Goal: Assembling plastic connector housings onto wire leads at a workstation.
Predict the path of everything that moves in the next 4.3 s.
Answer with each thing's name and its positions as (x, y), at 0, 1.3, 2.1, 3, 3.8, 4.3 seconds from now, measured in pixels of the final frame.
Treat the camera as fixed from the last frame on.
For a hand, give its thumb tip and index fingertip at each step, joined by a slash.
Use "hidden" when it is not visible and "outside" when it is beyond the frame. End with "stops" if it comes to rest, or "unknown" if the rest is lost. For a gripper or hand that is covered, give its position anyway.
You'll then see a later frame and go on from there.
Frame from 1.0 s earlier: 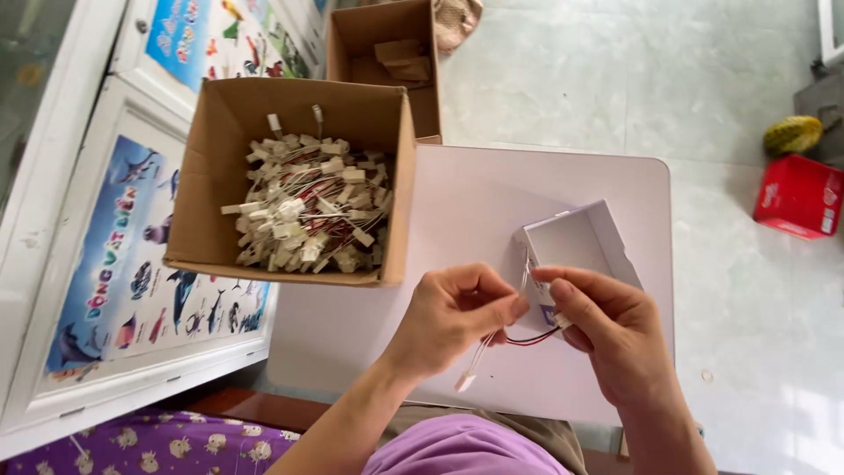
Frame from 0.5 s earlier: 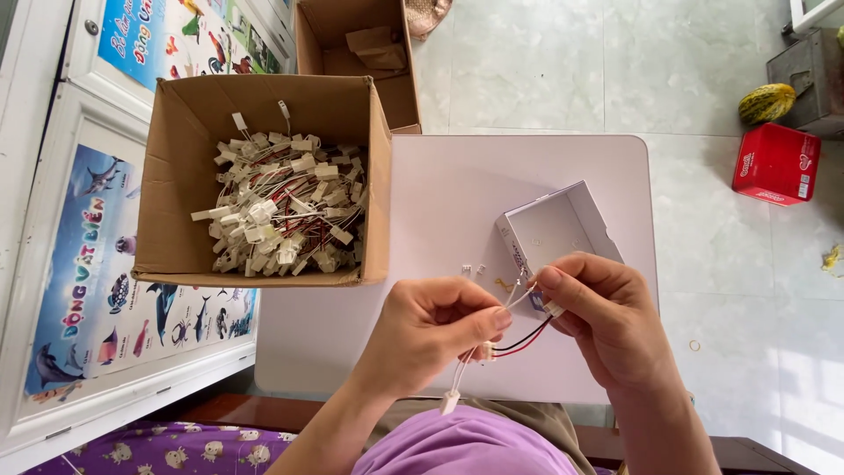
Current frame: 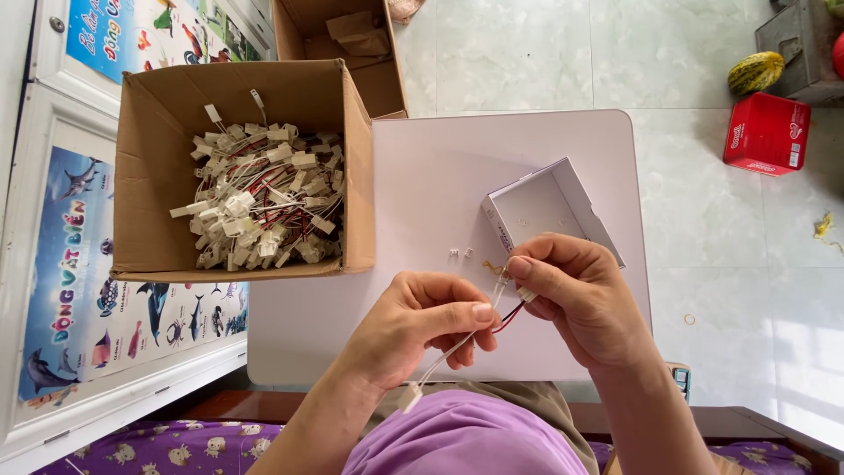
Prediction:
red, black and white wire lead with connectors: (493, 322) (498, 298) (489, 292) (479, 310) (466, 318) (491, 287)
left hand: (480, 307)/(489, 318) (480, 304)/(479, 321) (480, 300)/(483, 314) (459, 251)/(451, 248) (482, 296)/(487, 278) (483, 295)/(486, 273)
right hand: (521, 260)/(516, 268) (543, 271)/(525, 271) (506, 280)/(492, 280) (506, 292)/(496, 300) (496, 287)/(481, 295) (504, 270)/(507, 276)

